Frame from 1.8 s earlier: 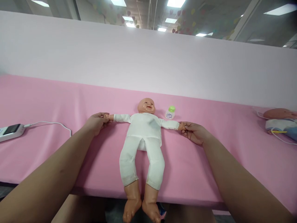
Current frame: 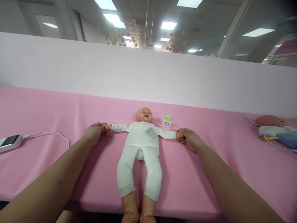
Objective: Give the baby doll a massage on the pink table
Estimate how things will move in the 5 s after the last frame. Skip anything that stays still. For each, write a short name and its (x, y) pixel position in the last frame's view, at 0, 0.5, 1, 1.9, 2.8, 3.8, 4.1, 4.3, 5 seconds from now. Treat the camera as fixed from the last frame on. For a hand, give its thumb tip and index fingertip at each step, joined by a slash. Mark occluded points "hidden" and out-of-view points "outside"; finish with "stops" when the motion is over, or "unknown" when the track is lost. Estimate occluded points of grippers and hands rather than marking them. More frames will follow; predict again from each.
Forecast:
left hand: (107, 127)/(107, 125) (110, 127)/(107, 126) (107, 127)/(107, 126) (108, 125)/(107, 126) (109, 127)/(106, 124) (116, 122)/(112, 123) (117, 122)/(112, 124) (119, 122)/(115, 122) (133, 135)/(142, 130)
right hand: (179, 129)/(180, 133) (179, 136)/(182, 135) (180, 129)/(179, 135) (178, 132)/(179, 136) (179, 137)/(179, 134) (171, 131)/(171, 131) (171, 130)/(171, 130) (171, 129)/(172, 129) (157, 139)/(149, 133)

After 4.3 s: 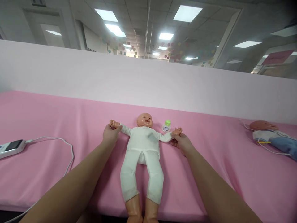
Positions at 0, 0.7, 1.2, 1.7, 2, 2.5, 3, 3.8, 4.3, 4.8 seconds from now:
left hand: (121, 126)/(117, 127) (134, 139)/(143, 134) (125, 127)/(122, 125) (125, 127)/(123, 125) (134, 138)/(139, 131) (135, 140)/(140, 131) (122, 128)/(120, 128) (136, 138)/(142, 134) (128, 129)/(127, 128) (123, 124)/(122, 125)
right hand: (170, 134)/(171, 134) (158, 143)/(150, 137) (168, 133)/(169, 131) (169, 133)/(172, 128) (158, 142)/(155, 135) (157, 144)/(152, 136) (170, 134)/(171, 135) (156, 145)/(148, 141) (166, 133)/(167, 129) (170, 132)/(171, 131)

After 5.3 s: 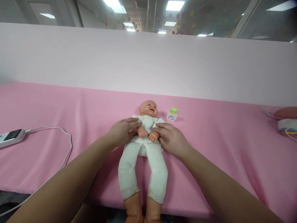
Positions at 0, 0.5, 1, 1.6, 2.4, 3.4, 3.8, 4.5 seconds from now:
left hand: (136, 130)/(142, 125) (127, 117)/(126, 116) (120, 114)/(118, 116) (135, 132)/(140, 128) (120, 115)/(121, 118) (137, 128)/(138, 122) (123, 113)/(123, 114) (121, 112)/(121, 114)
right hand: (161, 135)/(152, 130) (175, 120)/(179, 118) (179, 121)/(183, 121) (159, 135)/(150, 132) (177, 122)/(184, 118) (158, 137)/(156, 131) (181, 117)/(181, 119) (179, 117)/(179, 116)

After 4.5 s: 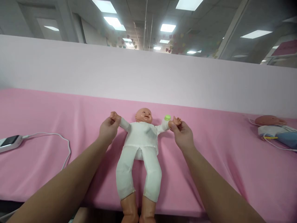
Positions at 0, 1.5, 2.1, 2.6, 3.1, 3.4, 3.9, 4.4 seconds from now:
left hand: (120, 119)/(119, 121) (115, 120)/(115, 122) (135, 131)/(136, 130) (111, 122)/(110, 122) (117, 120)/(115, 120) (134, 132)/(135, 129) (129, 126)/(127, 123) (113, 122)/(112, 123)
right hand: (171, 124)/(172, 122) (172, 121)/(170, 122) (152, 141)/(147, 134) unknown

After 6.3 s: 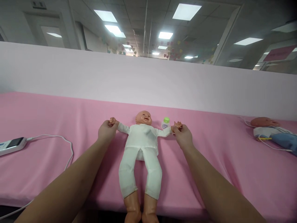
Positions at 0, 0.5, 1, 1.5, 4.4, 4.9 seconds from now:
right hand: (173, 127)/(175, 127) (155, 138)/(150, 135) (175, 124)/(178, 124) (175, 126)/(180, 125) unknown

